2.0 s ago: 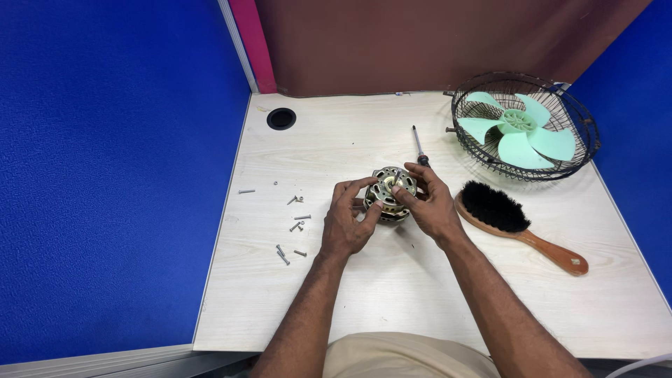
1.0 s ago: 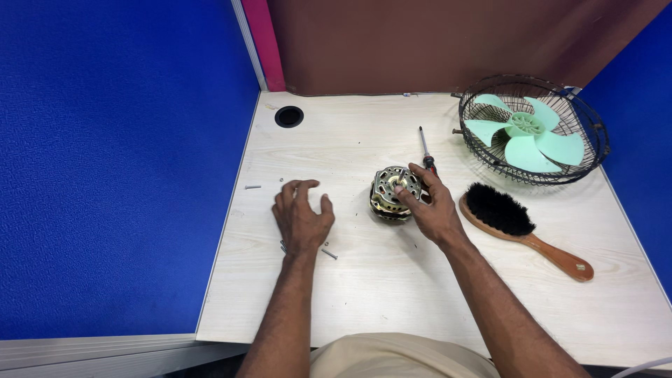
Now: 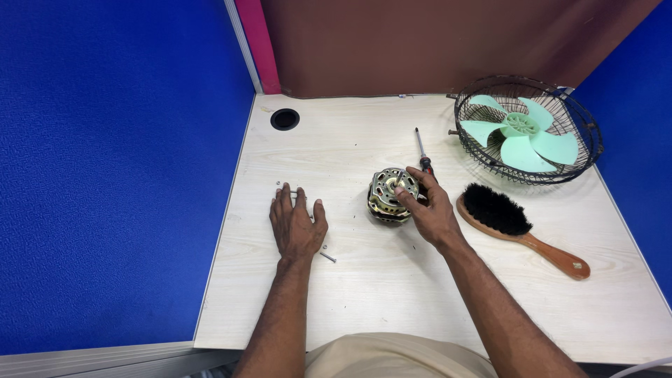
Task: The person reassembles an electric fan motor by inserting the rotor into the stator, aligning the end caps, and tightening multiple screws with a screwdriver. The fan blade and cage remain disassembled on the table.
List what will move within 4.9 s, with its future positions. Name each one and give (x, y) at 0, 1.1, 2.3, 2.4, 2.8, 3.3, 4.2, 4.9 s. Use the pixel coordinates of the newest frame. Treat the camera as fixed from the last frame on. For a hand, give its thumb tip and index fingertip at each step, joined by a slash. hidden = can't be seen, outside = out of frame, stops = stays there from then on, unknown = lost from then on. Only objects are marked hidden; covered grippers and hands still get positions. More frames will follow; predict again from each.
long silver screw: (292, 192) hidden (373, 197) (377, 196) (381, 197) hidden hidden hidden
left hand: (318, 204)/(298, 192) (294, 199)/(280, 191) (373, 199)/(376, 193) (375, 200)/(377, 193) (375, 204)/(377, 192) (371, 194)/(364, 200) (373, 214)/(374, 211) (377, 217)/(373, 211)
right hand: (396, 191)/(408, 173) (419, 184)/(419, 177) (421, 183)/(419, 177) (421, 183)/(420, 178) (420, 183)/(418, 178) (418, 185)/(417, 180) (371, 206)/(423, 172) (381, 210)/(415, 175)

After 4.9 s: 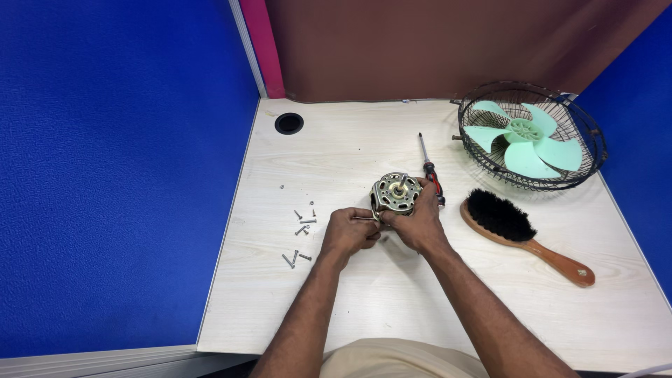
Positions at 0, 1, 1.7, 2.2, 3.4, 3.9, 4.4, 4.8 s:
left hand: (379, 223)/(375, 217) (364, 233)/(345, 201) (320, 211)/(320, 198) (362, 213)/(360, 203) (370, 214)/(376, 215) (366, 212)/(370, 214) (365, 206)/(371, 211) (364, 206)/(370, 211)

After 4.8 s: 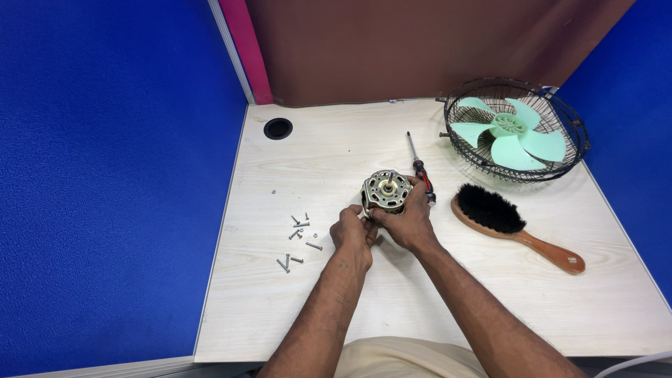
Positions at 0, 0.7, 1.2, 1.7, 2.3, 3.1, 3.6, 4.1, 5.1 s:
left hand: (356, 207)/(363, 212) (353, 209)/(358, 213) (354, 207)/(369, 216) (354, 206)/(366, 213) (352, 210)/(366, 215) (364, 209)/(368, 218) (373, 224)/(361, 214) stops

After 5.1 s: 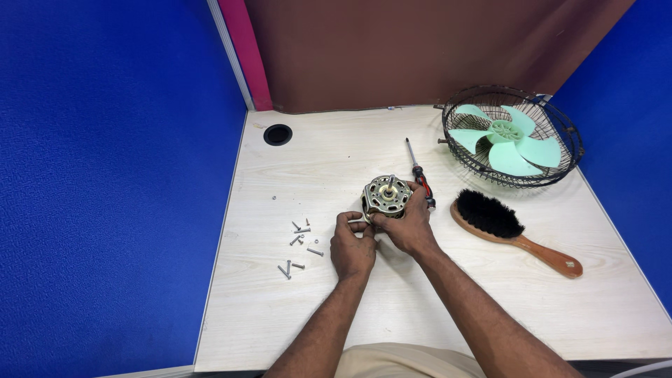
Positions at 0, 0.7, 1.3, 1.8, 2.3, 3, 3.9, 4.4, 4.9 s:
left hand: (372, 227)/(359, 219) (370, 227)/(358, 221) (373, 229)/(360, 221) (370, 227)/(358, 219) (374, 227)/(359, 220) (371, 228)/(361, 224) (391, 250)/(356, 231) (396, 249)/(353, 220) (378, 249)/(356, 235)
right hand: (374, 219)/(408, 186) (375, 218)/(409, 186) (374, 219)/(409, 186) (374, 218)/(408, 186) (374, 219)/(408, 187) (372, 220)/(407, 186) (406, 189)/(418, 179) (414, 199)/(411, 193) (411, 219)/(415, 198)

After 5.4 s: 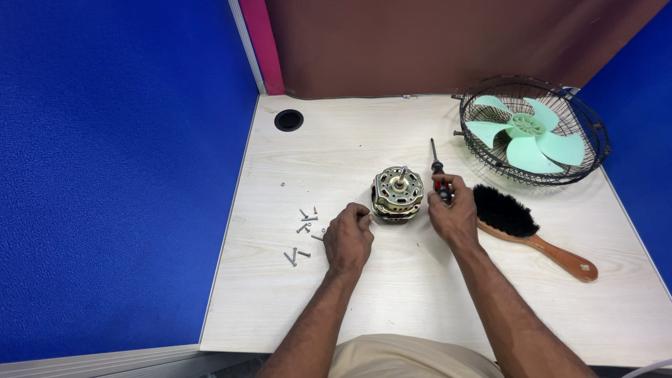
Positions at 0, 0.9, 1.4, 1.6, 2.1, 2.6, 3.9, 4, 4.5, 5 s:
red and black screwdriver: (437, 168) (444, 145) (394, 177) (393, 179) (394, 177) (394, 177) (400, 173) stops
right hand: (432, 195)/(435, 182) (479, 111)/(483, 109) (394, 153)/(403, 145) (391, 158)/(400, 147) (392, 156)/(400, 146) (392, 156)/(398, 147) (403, 153)/(413, 122) (405, 151)/(416, 121) (404, 151)/(414, 121) (398, 151)/(409, 123)

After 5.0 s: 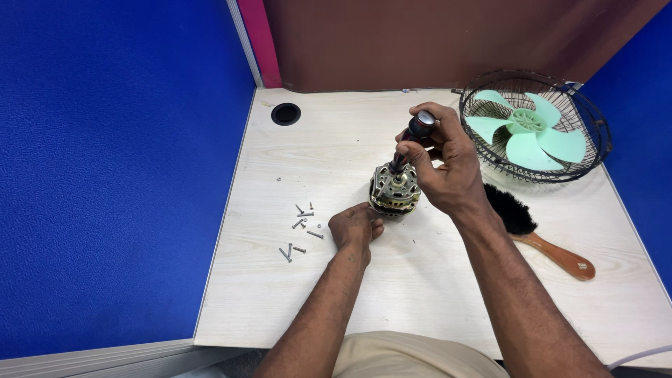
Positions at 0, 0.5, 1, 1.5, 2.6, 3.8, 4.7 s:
right hand: (399, 145)/(410, 117) (399, 146)/(409, 118) (399, 147)/(416, 112) (411, 154)/(402, 108) (389, 153)/(396, 119) (405, 155)/(401, 121) (403, 158)/(397, 122)

